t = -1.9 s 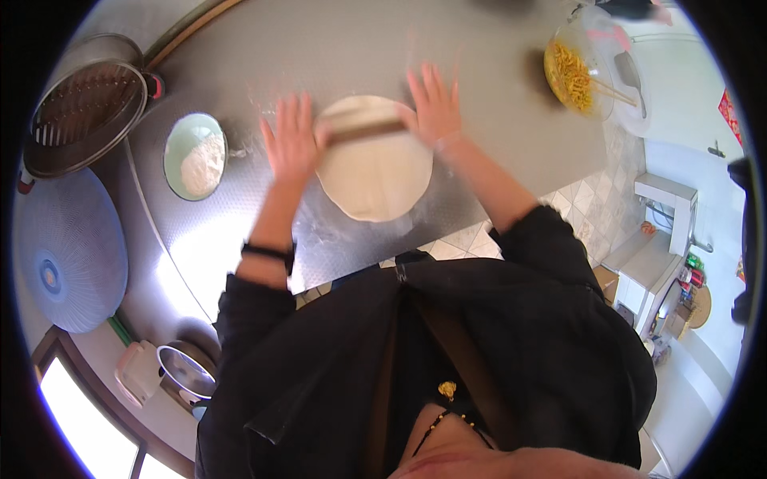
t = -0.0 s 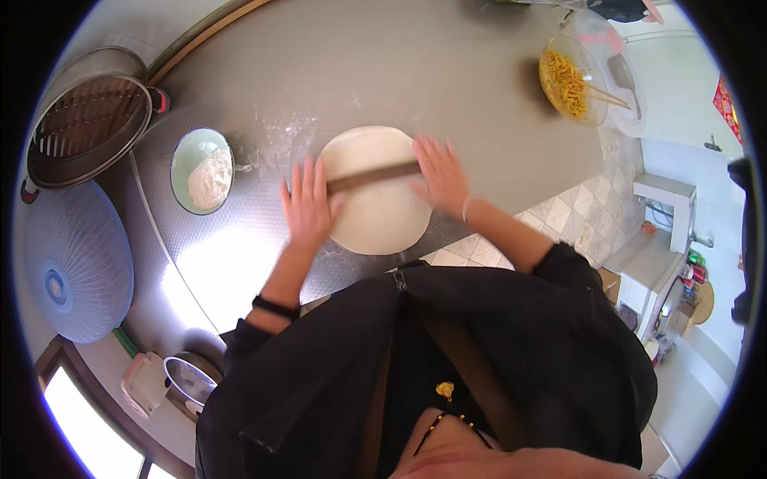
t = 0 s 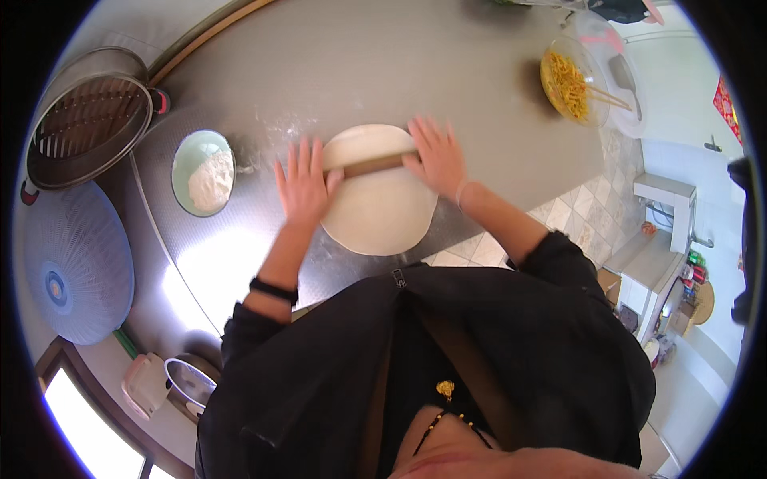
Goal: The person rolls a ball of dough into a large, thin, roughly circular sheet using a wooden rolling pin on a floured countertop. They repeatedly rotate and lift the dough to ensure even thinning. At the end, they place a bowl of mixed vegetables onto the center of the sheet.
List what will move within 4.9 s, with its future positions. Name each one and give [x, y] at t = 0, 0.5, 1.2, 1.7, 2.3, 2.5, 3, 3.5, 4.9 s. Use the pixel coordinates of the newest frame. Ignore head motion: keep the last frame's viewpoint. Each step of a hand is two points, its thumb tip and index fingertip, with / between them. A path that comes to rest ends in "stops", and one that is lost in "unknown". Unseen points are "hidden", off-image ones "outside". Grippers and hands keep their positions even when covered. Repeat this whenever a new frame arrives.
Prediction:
wooden rolling pin: [373, 165] [358, 170] [378, 185] [373, 169] [369, 166] [349, 188] [272, 232] [259, 197] [334, 160]
round dough sheet: [378, 189] [373, 180] [389, 198] [380, 180] [370, 159] [370, 157] [370, 157] [369, 155] [340, 188]
left hand: [340, 175]/[316, 140] [326, 199]/[317, 177] [339, 186]/[316, 160] [341, 192]/[322, 161] [323, 195]/[314, 170] [312, 231]/[300, 218] [270, 285]/[257, 281] [241, 234]/[217, 231] [287, 165]/[268, 144]
right hand: [406, 160]/[415, 123] [375, 136]/[386, 118] [407, 162]/[422, 126] [411, 175]/[406, 140] [411, 193]/[415, 153] [452, 216]/[453, 194] [674, 227]/[674, 219] [421, 117]/[423, 124] [362, 110]/[369, 80]

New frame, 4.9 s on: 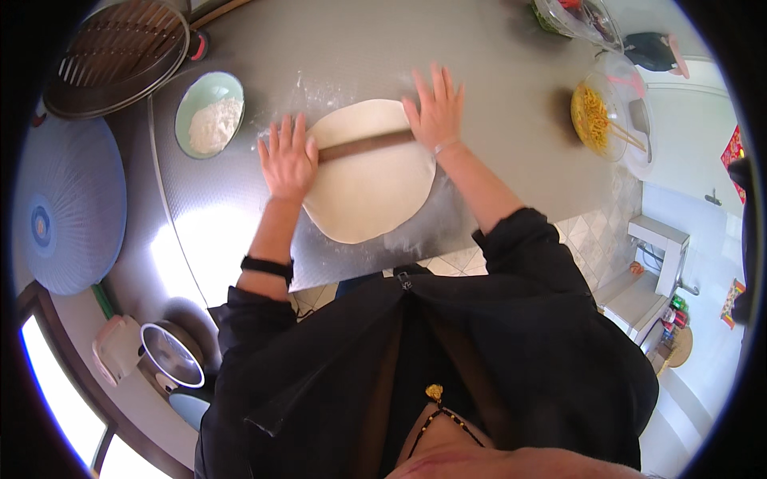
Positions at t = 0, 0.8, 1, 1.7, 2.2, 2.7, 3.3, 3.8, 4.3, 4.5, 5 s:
wooden rolling pin: [364, 144] [360, 118] [369, 140] [380, 224] [323, 271] [335, 216] [347, 117] [354, 98] [356, 122] [367, 175] [398, 226]
round dough sheet: [368, 171] [365, 148] [367, 151] [365, 168] [366, 161] [375, 171] [371, 159] [369, 147] [367, 139] [366, 139] [392, 184]
left hand: [314, 139]/[299, 114] [322, 151]/[297, 113] [318, 149]/[303, 119] [344, 251]/[332, 234] [301, 314]/[291, 309] [305, 268]/[292, 258] [294, 111]/[278, 92] [311, 92]/[294, 69] [311, 147]/[306, 127] [311, 199]/[309, 184] [351, 251]/[351, 234]
right hand: [402, 100]/[415, 72] [399, 117]/[410, 79] [415, 115]/[418, 86] [426, 225]/[430, 192] [409, 108]/[408, 104] [428, 182]/[420, 176] [384, 78]/[395, 52] [395, 63]/[405, 37] [384, 91]/[402, 72] [397, 94]/[410, 92] [449, 210]/[460, 199]

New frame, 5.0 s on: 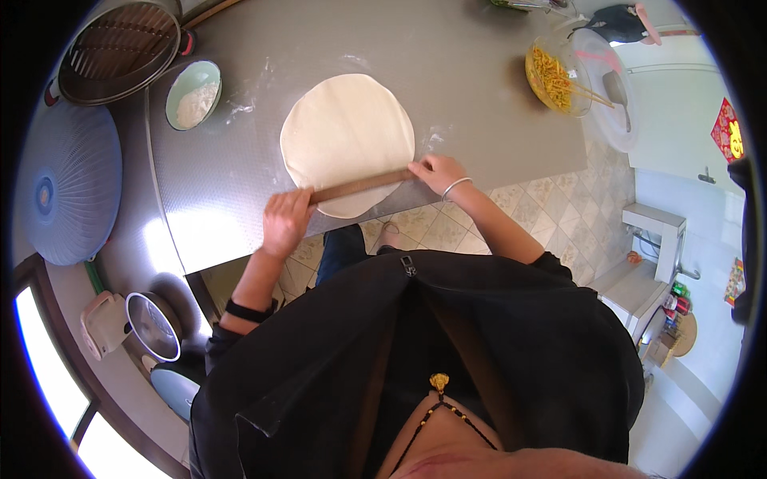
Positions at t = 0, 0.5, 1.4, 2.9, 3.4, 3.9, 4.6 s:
wooden rolling pin: [357, 186] [334, 70] [323, 96] [339, 117] [331, 92] [345, 197] [343, 88]
round dough sheet: [348, 144] [345, 129] [343, 117] [337, 142] [334, 137] [344, 142] [360, 137]
left hand: [311, 208]/[310, 191] [280, 49]/[268, 34] [293, 110]/[286, 85] [305, 128]/[295, 96] [298, 79]/[291, 54] [299, 217]/[297, 200] [295, 55]/[285, 37]
right hand: [408, 171]/[421, 164] [370, 19]/[391, 2] [348, 76]/[357, 57] [372, 119]/[373, 88] [355, 76]/[360, 55] [396, 104]/[402, 97] [383, 42]/[395, 21]

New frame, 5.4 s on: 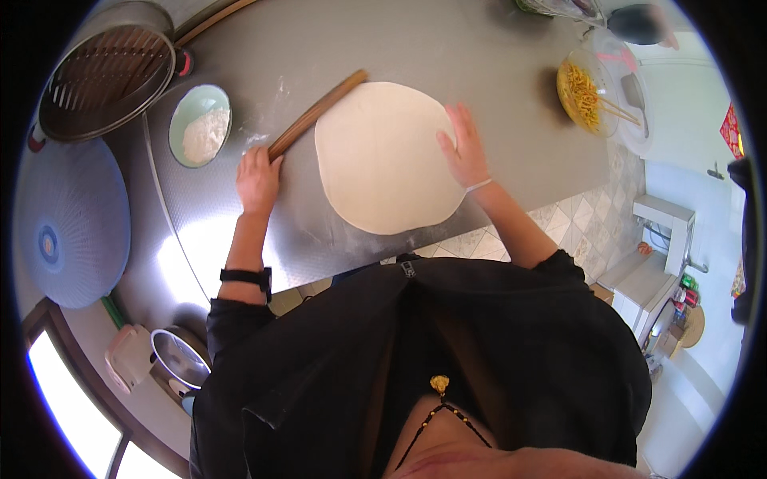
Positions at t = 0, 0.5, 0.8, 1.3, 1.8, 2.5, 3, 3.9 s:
wooden rolling pin: [306, 120] [236, 170] [236, 170] [236, 170] [236, 170] [240, 170] [243, 169] [235, 177]
round dough sheet: [391, 157] [392, 156] [404, 155] [461, 156] [495, 178] [589, 169] [367, 116] [351, 143]
left hand: [279, 158]/[264, 148] [345, 182]/[329, 175] [392, 172]/[381, 157] [203, 128]/[198, 123] [226, 74]/[231, 65] [279, 127]/[286, 117] [231, 230]/[225, 212] [218, 137]/[217, 122]
right hand: [438, 133]/[448, 106] [412, 158]/[413, 135] [445, 128]/[433, 115] [444, 163]/[447, 135] [482, 172]/[489, 144] [582, 151]/[586, 144] [330, 145]/[322, 116] [422, 146]/[422, 152]

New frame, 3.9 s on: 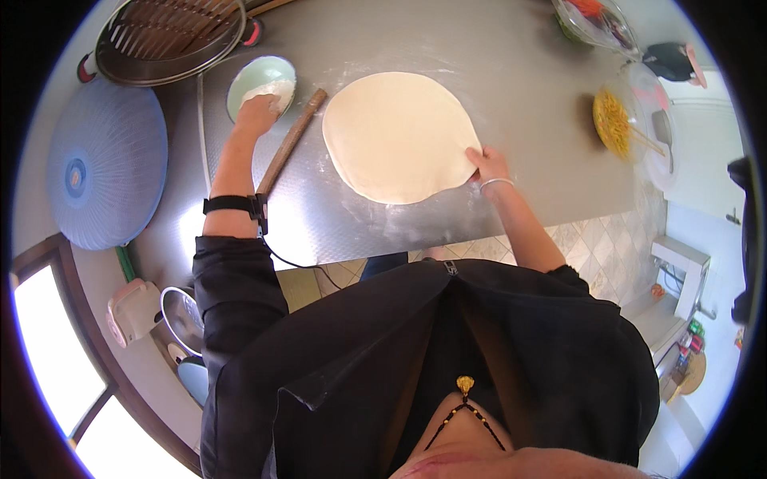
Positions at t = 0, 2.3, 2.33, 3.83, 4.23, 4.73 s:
wooden rolling pin: [289, 144] [289, 144] [289, 144] [289, 144] [290, 141] [428, 164]
round dough sheet: [400, 137] [399, 142] [401, 142] [430, 143] [412, 148] [420, 154]
green bowl of flour: [261, 89] [261, 89] [261, 89] [247, 103] [233, 103] [233, 103]
left hand: [273, 109]/[274, 95] [419, 163]/[421, 130] [419, 177]/[425, 144] [246, 131]/[255, 126] [284, 176]/[270, 161] [388, 181]/[390, 163]
right hand: [466, 149]/[465, 155] [402, 97]/[405, 71] [401, 99]/[405, 75] [484, 149]/[473, 152] [487, 136]/[471, 139] [491, 136]/[499, 122]

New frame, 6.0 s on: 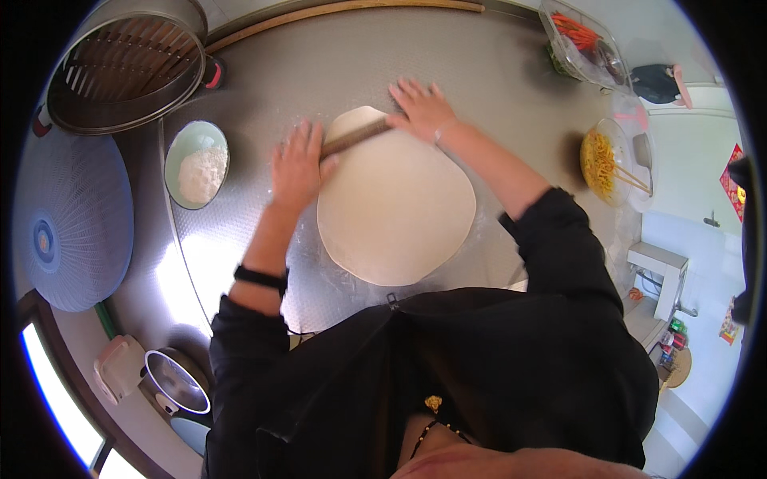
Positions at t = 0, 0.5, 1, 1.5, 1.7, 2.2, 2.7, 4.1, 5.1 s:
wooden rolling pin: [356, 137] [375, 253] [408, 306] [393, 232] [370, 190] [347, 144] [356, 168] [283, 263] [349, 77]
round dough sheet: [394, 198] [394, 197] [402, 190] [392, 237] [387, 226] [380, 208] [379, 209] [374, 221] [400, 154]
left hand: [324, 146]/[312, 124] [331, 290]/[325, 276] [358, 329]/[358, 316] [338, 256]/[332, 236] [319, 192]/[297, 172] [311, 164]/[290, 141] [315, 164]/[300, 138] [313, 288]/[300, 284] [328, 106]/[317, 95]
right hand: [388, 115]/[395, 84] [408, 133]/[415, 123] [448, 198]/[450, 192] [435, 217]/[442, 188] [405, 147]/[416, 117] [390, 127]/[392, 99] [398, 178]/[403, 136] [373, 156]/[384, 142] [495, 113]/[498, 113]

